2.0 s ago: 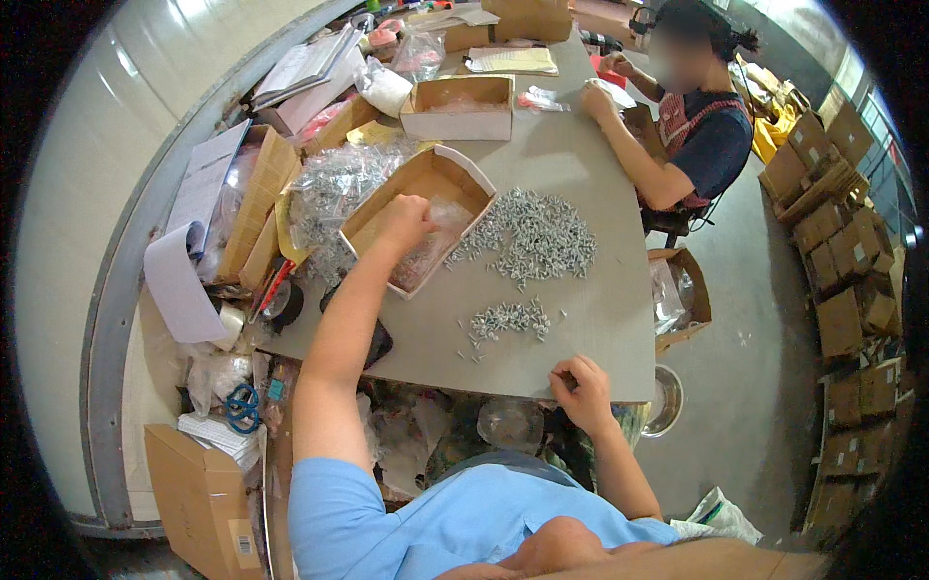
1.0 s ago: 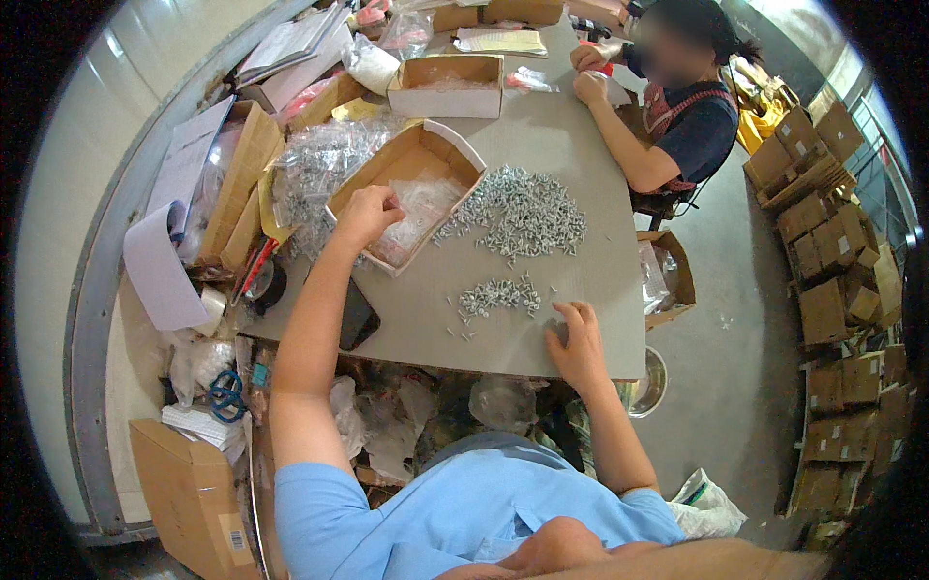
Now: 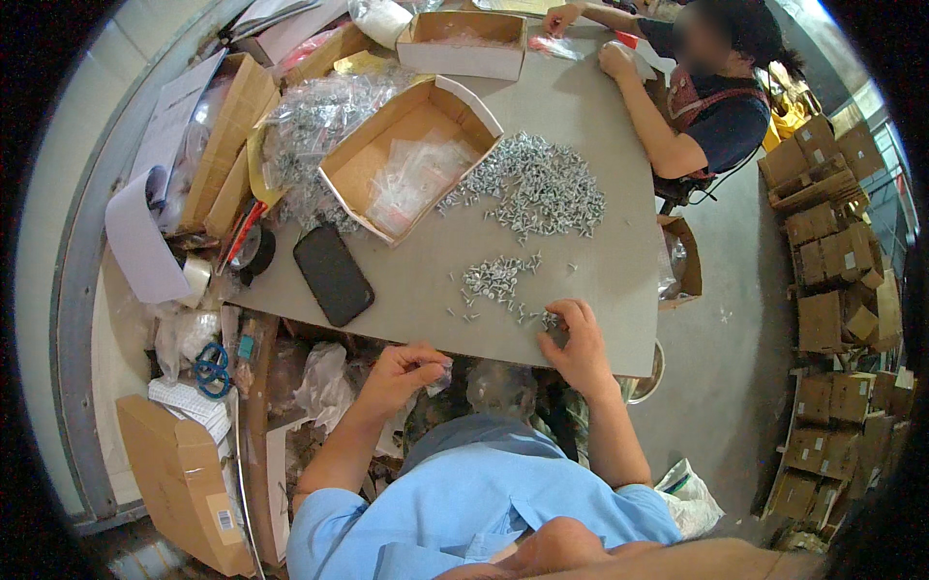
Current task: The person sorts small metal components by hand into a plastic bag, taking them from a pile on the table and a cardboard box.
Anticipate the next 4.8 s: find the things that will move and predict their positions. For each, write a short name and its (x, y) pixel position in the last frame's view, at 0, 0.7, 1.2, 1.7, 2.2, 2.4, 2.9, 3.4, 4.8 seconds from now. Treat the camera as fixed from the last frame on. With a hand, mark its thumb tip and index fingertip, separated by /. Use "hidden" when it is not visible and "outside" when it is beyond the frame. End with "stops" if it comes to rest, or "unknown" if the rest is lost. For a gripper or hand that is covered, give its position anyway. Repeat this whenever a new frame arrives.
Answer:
small clear zip bag: (438, 378) (474, 413) hidden hidden hidden hidden hidden hidden hidden
small bunch of silver screws: (549, 319) (549, 331) (541, 324) (523, 358) (513, 308) (516, 336) (517, 302) (519, 324) (505, 333)
left hand: (448, 368)/(445, 367) (480, 424)/(477, 415) (514, 421)/(513, 399) (520, 416)/(513, 405) (519, 417)/(519, 402) (519, 417)/(516, 403) (521, 417)/(517, 404) (520, 418)/(509, 408) (519, 419)/(511, 409)
right hand: (545, 338)/(552, 309) (542, 334)/(545, 321) (531, 331)/(535, 315) (512, 360)/(516, 350) (505, 309)/(512, 298) (506, 339)/(509, 326) (514, 311)/(514, 288) (522, 338)/(524, 310) (496, 333)/(502, 323)

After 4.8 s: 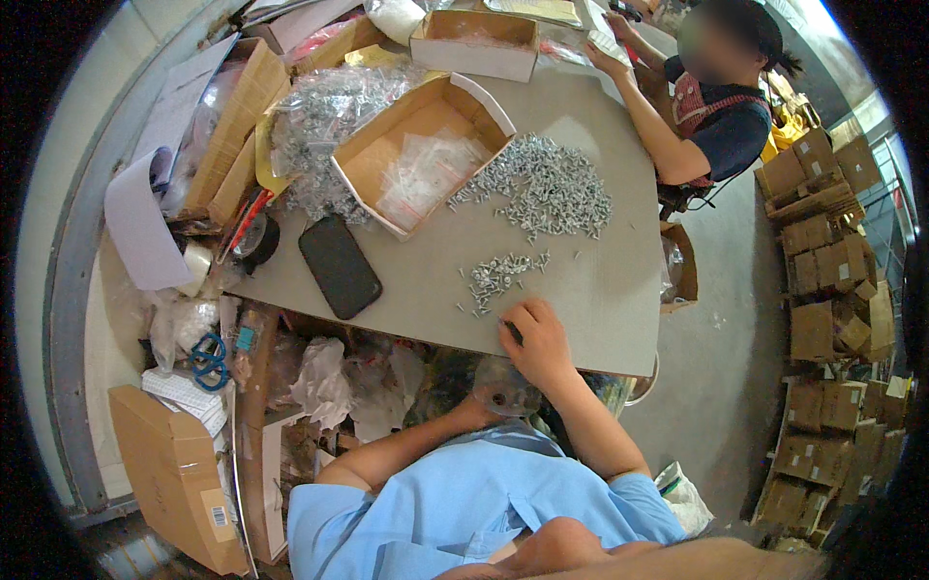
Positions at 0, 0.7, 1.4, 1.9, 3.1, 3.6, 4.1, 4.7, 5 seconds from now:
small clear zip bag: hidden hidden (462, 388) (493, 370) hidden hidden hidden hidden hidden
small clear zip bag: hidden hidden hidden hidden (441, 165) (418, 157) (444, 335) (460, 399) hidden
small bunch of silver screws: (512, 329) (520, 357) hidden hidden hidden hidden hidden hidden hidden
small bunch of silver screws: hidden hidden hidden hidden (522, 268) (522, 268) (522, 266) (541, 310) (541, 309)
left hand: (520, 416)/(512, 406) (519, 416)/(508, 405) (465, 407)/(465, 391) (496, 374)/(499, 355) (433, 171)/(436, 162) (424, 155)/(423, 146) (448, 324)/(441, 325) (466, 404)/(454, 400) (501, 422)/(498, 400)
right hand: (503, 330)/(509, 320) (515, 355)/(517, 345) (503, 378)/(504, 368) (508, 383)/(511, 374) (547, 343)/(552, 337) (550, 341)/(553, 334) (546, 285)/(531, 252) (552, 334)/(551, 296) (550, 318)/(546, 298)

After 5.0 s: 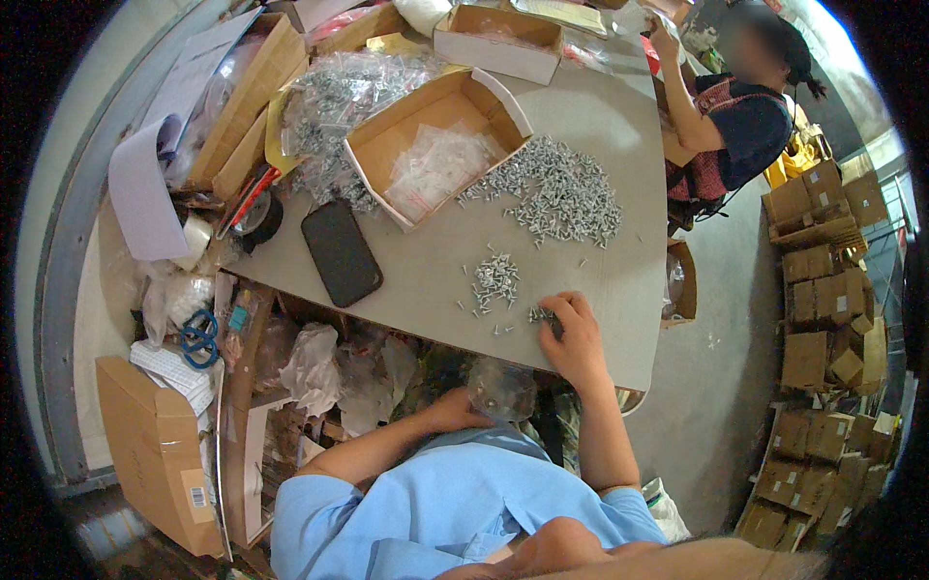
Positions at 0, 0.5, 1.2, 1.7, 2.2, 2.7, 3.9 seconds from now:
small bunch of silver screws: (543, 315) (542, 349) (514, 294) (513, 357) (501, 302) (523, 324) (502, 316)
left hand: (490, 425)/(489, 402) (507, 422)/(508, 403) (509, 422)/(509, 407) stops
right hand: (550, 325)/(548, 304) (531, 355)/(532, 342) (519, 305)/(524, 288) (519, 358)/(515, 343) (512, 324)/(509, 297) (529, 338)/(529, 309) (503, 322)/(506, 304)

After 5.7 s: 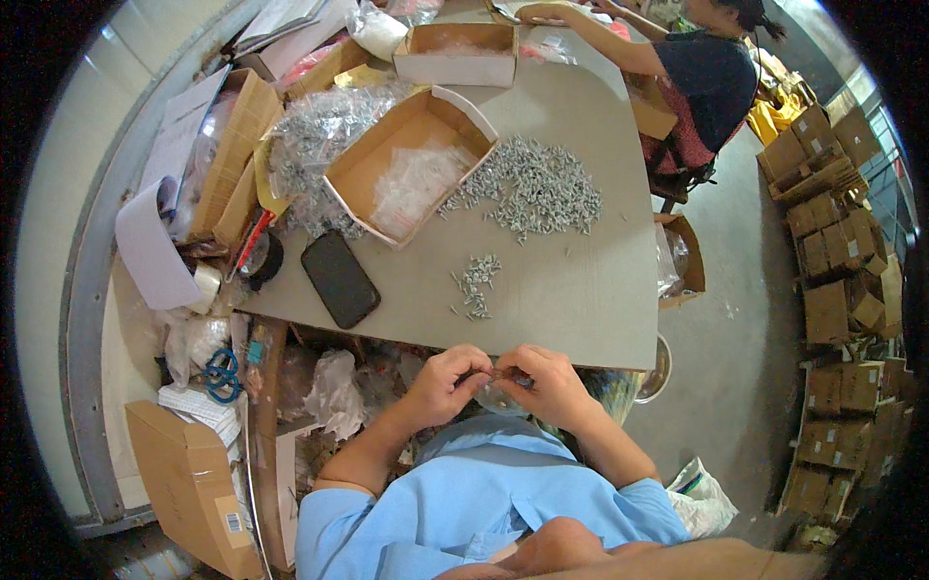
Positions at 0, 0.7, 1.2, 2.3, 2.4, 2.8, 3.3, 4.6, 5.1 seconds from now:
small clear zip bag: (491, 383) (317, 141) hidden hidden hidden hidden hidden hidden hidden
small clear zip bag: hidden hidden (420, 167) (421, 233) (417, 320) (461, 400) hidden hidden hidden
small bunch of silver screws: (476, 286) (476, 286) (476, 286) (476, 293) (499, 306) (520, 320) (521, 321) (513, 322) (505, 321)
left hand: (487, 380)/(487, 368) (352, 158)/(349, 158) (412, 164)/(408, 160) (418, 239)/(416, 237) (421, 293)/(417, 296) (459, 399)/(456, 400) (514, 427)/(513, 403) (523, 421)/(521, 401) (527, 420)/(525, 400)
right hand: (499, 386)/(506, 375) (529, 344)/(539, 343) (529, 345)/(537, 341) (507, 317)/(474, 298) (522, 332)/(488, 308) (556, 341)/(538, 308) (539, 328)/(529, 309) (511, 334)/(514, 320) (501, 329)/(497, 317)

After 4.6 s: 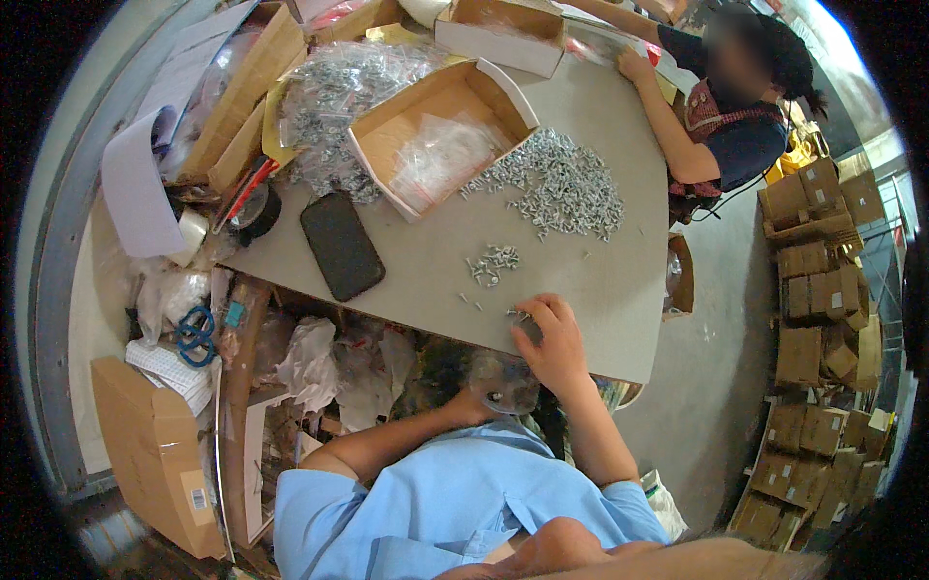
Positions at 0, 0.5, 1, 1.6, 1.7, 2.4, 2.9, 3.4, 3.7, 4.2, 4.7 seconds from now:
small clear zip bag: hidden hidden hidden hidden hidden hidden hidden (455, 378) (479, 374) (399, 220) hidden
small bunch of silver screws: (524, 319) (516, 316) (501, 291) (486, 293) (484, 294) (509, 367) hidden hidden hidden hidden hidden
left hand: (507, 416)/(506, 395) (511, 416)/(510, 394) (512, 417)/(512, 395) (513, 418)/(512, 400) (516, 415)/(516, 397) (512, 411)/(520, 380) (485, 406)/(487, 384) (467, 399)/(473, 367) (480, 368)/(476, 360) (383, 207)/(382, 209) (438, 165)/(441, 159)
right hand: (517, 330)/(522, 316) (507, 323)/(505, 310) (498, 293)/(499, 276) (481, 301)/(486, 280) (478, 299)/(482, 279) (500, 373)/(502, 364) (498, 370)/(496, 361) (477, 401)/(479, 389) (494, 379)/(502, 367) (522, 354)/(530, 348) (528, 340)/(535, 338)

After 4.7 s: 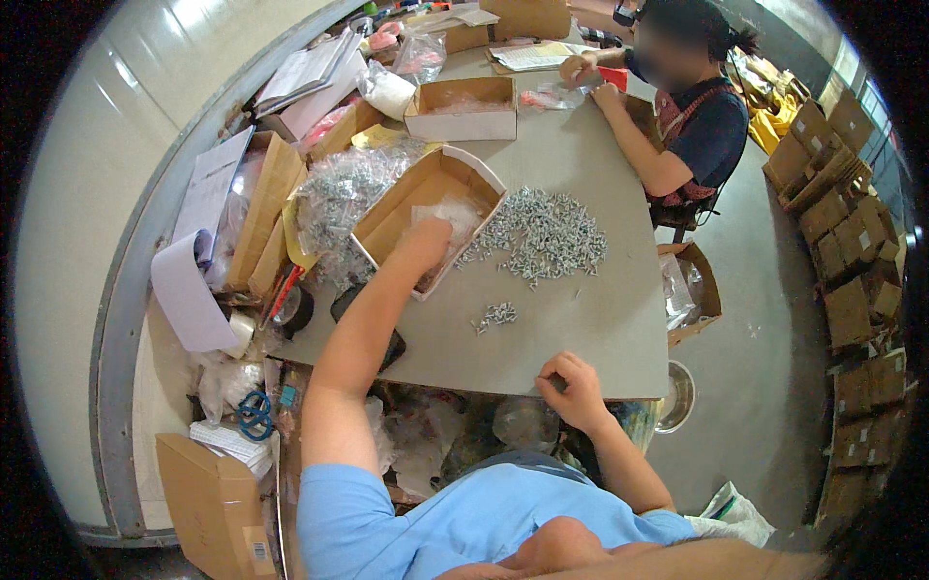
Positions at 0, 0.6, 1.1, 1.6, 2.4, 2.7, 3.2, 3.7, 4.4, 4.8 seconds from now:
small clear zip bag: (449, 232) (431, 237) (443, 272) (482, 434) hidden hidden hidden hidden hidden hidden
small bunch of silver screws: (496, 315) (496, 315) (496, 315) (536, 354) (549, 363) (565, 381) (528, 357) (500, 328) (516, 346) (497, 325)
left hand: (438, 244)/(440, 238) (429, 231)/(421, 231) (444, 262)/(438, 258) (482, 433)/(486, 428) (541, 461)/(536, 439) (547, 461)/(541, 440) (547, 461)/(545, 438) (550, 459)/(550, 439) stops
right hand: (541, 380)/(546, 377) (538, 380)/(544, 377) (538, 332)/(527, 309) (550, 378)/(539, 346) (556, 372)/(562, 358) (561, 381)/(565, 370) (530, 363)/(532, 350) (511, 336)/(507, 324) (520, 347)/(518, 340) (515, 340)/(508, 327)

